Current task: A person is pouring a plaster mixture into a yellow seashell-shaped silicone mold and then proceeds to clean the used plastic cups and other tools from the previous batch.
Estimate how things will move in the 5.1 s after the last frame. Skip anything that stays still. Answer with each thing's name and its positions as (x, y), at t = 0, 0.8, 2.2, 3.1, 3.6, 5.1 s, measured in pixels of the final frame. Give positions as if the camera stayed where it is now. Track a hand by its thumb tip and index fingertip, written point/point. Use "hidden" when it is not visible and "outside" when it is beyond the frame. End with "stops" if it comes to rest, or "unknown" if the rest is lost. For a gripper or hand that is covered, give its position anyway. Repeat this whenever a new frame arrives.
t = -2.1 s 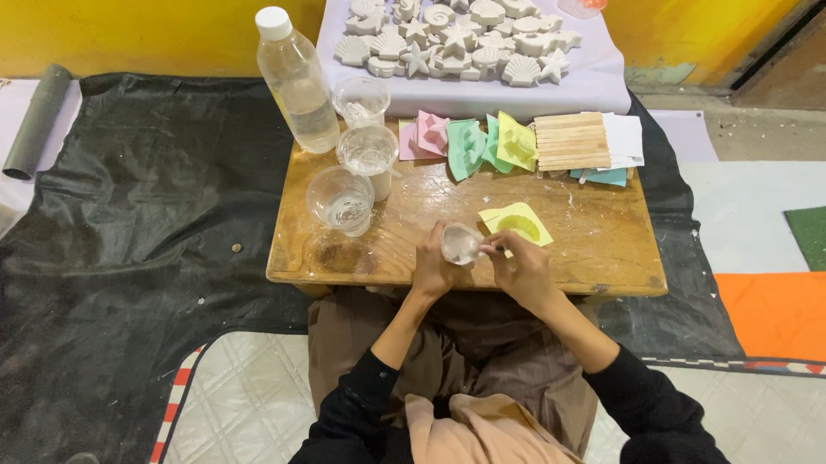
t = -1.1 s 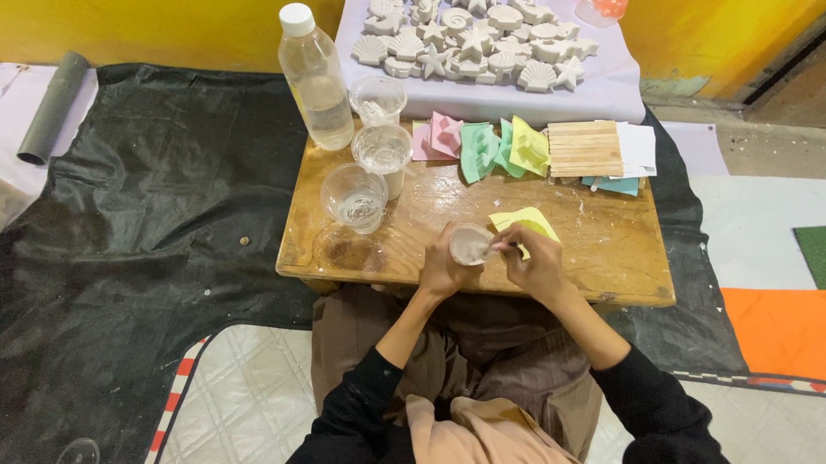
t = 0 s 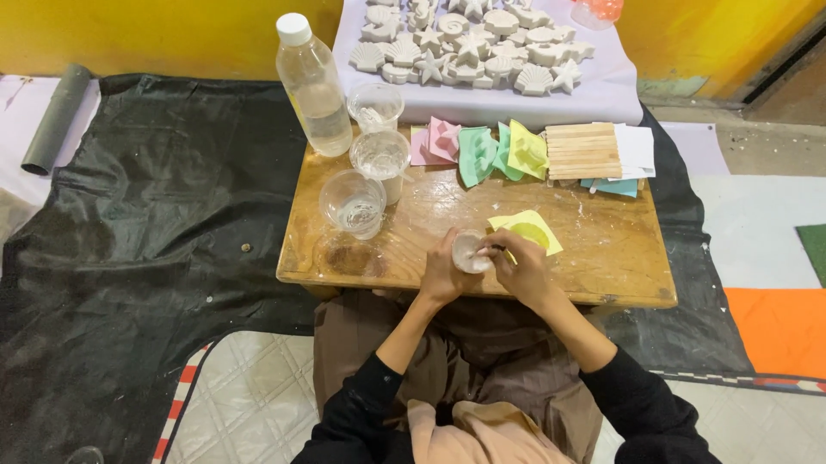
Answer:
small clear plastic mixing cup: (471, 253) (475, 253) (469, 249) (403, 241) (417, 235) (426, 221)
black-handled stirring tool: (488, 251) (494, 242) (494, 245) (409, 205) stops
small clear plastic spoon: hidden hidden hidden (386, 163) (405, 143) (450, 194)
left hand: (486, 273)/(474, 240) (489, 273)/(475, 239) (488, 268)/(472, 235) (443, 261)/(411, 221) (447, 255)/(416, 206) (447, 251)/(423, 210)
right hand: (479, 243)/(480, 246) (483, 237)/(485, 243) (493, 238)/(493, 245) (414, 178)/(396, 166) (413, 143)/(411, 137) (474, 167)/(477, 166)

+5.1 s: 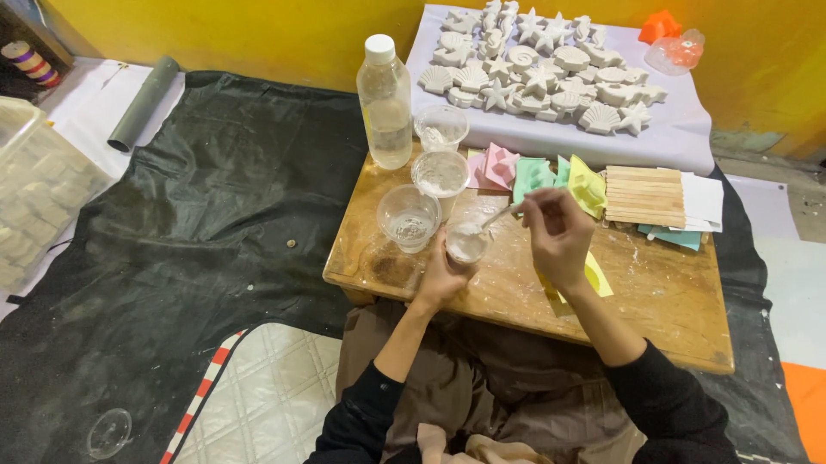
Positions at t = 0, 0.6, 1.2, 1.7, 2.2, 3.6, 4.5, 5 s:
small clear plastic mixing cup: (466, 245) (472, 248) (471, 249) (460, 259) (500, 279) (513, 282) stops
black-handled stirring tool: (494, 218) (494, 218) (494, 218) (494, 218) (552, 274) (563, 274) stops
small clear plastic spoon: (496, 223) (526, 244) (529, 238) (463, 163) hidden hidden hidden hidden
left hand: (482, 276)/(464, 233) (490, 278)/(475, 234) (486, 280)/(470, 236) (480, 282)/(458, 236) (513, 307)/(507, 272) (510, 312)/(506, 257) stops
right hand: (523, 200)/(527, 200) (541, 241)/(547, 243) (546, 229)/(547, 230) (469, 168)/(472, 151) (522, 274)/(520, 272) (539, 273)/(533, 279) stops

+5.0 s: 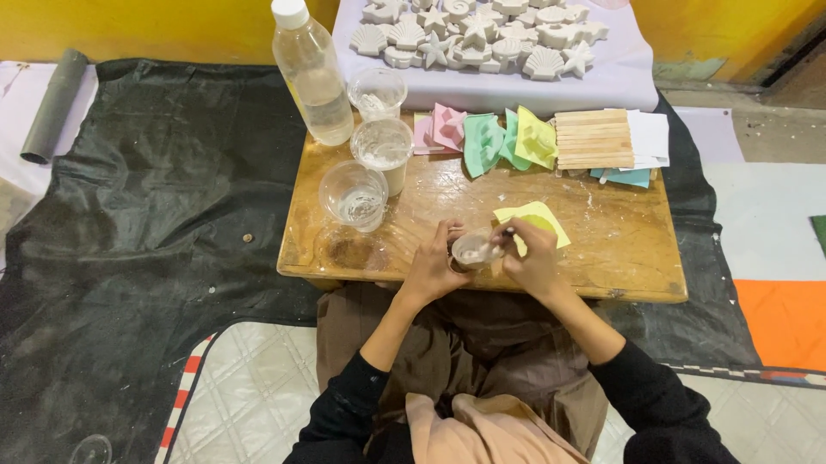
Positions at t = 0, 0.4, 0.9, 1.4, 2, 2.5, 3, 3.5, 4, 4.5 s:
small clear plastic mixing cup: (472, 251) (473, 251) (475, 254) (482, 253) (483, 253) (486, 254) (490, 255) (493, 254) (477, 240) (477, 240)
black-handled stirring tool: (498, 240) (500, 239) (497, 242) (492, 242) (496, 239) (507, 238) (511, 240) (529, 246) (497, 229) (485, 229)
left hand: (479, 276)/(463, 226) (481, 277)/(465, 227) (486, 272)/(466, 232) (479, 283)/(484, 236) (487, 277)/(483, 242) (487, 293)/(490, 238) (496, 285)/(489, 244) (496, 279)/(486, 242) (400, 252)/(367, 238) (400, 216)/(355, 186)
right hand: (497, 234)/(490, 241) (499, 230)/(494, 238) (496, 237)/(490, 242) (482, 235)/(479, 239) (492, 233)/(487, 236) (508, 231)/(501, 233) (510, 232)/(510, 230) (526, 237)/(527, 241) (508, 226)/(502, 226) (485, 233)/(486, 222)

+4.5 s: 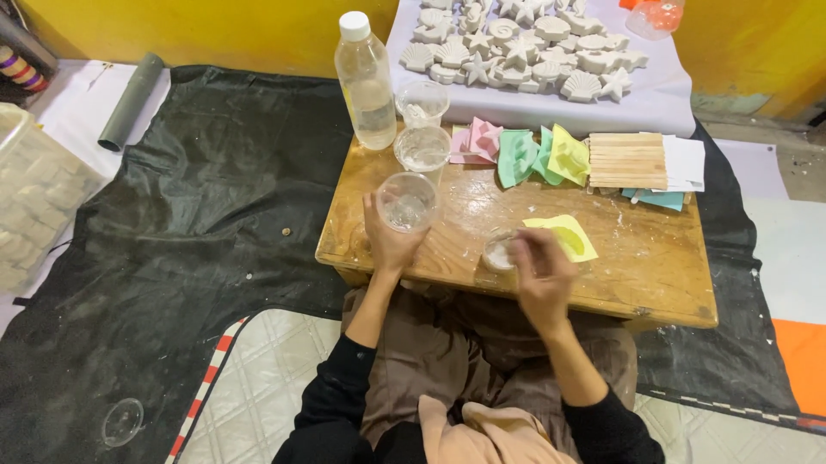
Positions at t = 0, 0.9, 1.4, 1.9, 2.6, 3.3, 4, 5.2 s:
black-handled stirring tool: (514, 240) (526, 236) (526, 236) (526, 236) (526, 236) (523, 235) (521, 242) (529, 252)
clear plastic water cup: (407, 205) (472, 242) (476, 241) (479, 240) (401, 208) (380, 204) stops
left hand: (433, 221)/(394, 189) (477, 269)/(475, 215) (470, 274)/(475, 208) (474, 274)/(477, 207) (430, 224)/(395, 174) (490, 280)/(461, 244) (525, 273)/(507, 236) (515, 275)/(504, 235)
right hand: (514, 243)/(516, 233) (466, 291)/(485, 257) (466, 292)/(484, 260) (467, 291)/(485, 262) (503, 272)/(517, 255) (520, 232)/(518, 229) (527, 238)/(518, 235) (531, 250)/(526, 246)

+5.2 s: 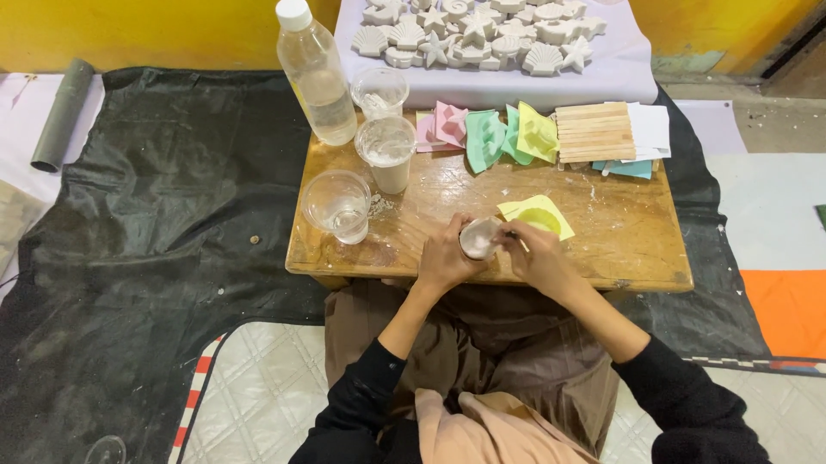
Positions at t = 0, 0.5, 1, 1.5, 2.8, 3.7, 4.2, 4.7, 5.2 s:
right hand: (501, 236)/(496, 233) (505, 224)/(498, 229) (487, 217)/(476, 225) (490, 229)/(491, 231) (505, 219)/(495, 228) (505, 222)/(501, 231) (503, 230)/(499, 238) (500, 232)/(499, 239) (496, 233)/(492, 238)

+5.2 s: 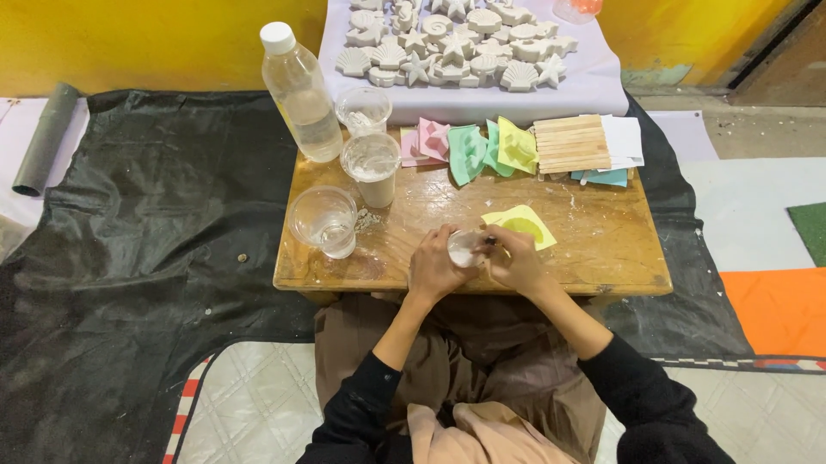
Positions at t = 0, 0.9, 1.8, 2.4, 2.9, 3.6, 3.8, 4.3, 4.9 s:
small clear plastic mixing cup: (467, 247) (467, 248) (467, 247) (468, 246) (471, 246) (477, 248) (478, 248) (478, 249) (488, 248)
black-handled stirring tool: (484, 244) (490, 237) (492, 235) (489, 239) (497, 224) (498, 223) (506, 229) (501, 233) (520, 237)
left hand: (486, 269)/(458, 236) (486, 270)/(457, 234) (486, 270)/(457, 235) (488, 269)/(458, 233) (489, 268)/(465, 235) (483, 276)/(471, 234) (486, 273)/(470, 235) (488, 272)/(469, 236) (495, 271)/(478, 238)
right hand: (480, 241)/(476, 245) (484, 232)/(487, 237) (482, 226)/(486, 234) (485, 233)/(485, 243) (497, 209)/(493, 216) (497, 203)/(493, 211) (509, 215)/(506, 222) (506, 222)/(501, 225) (526, 220)/(523, 216)

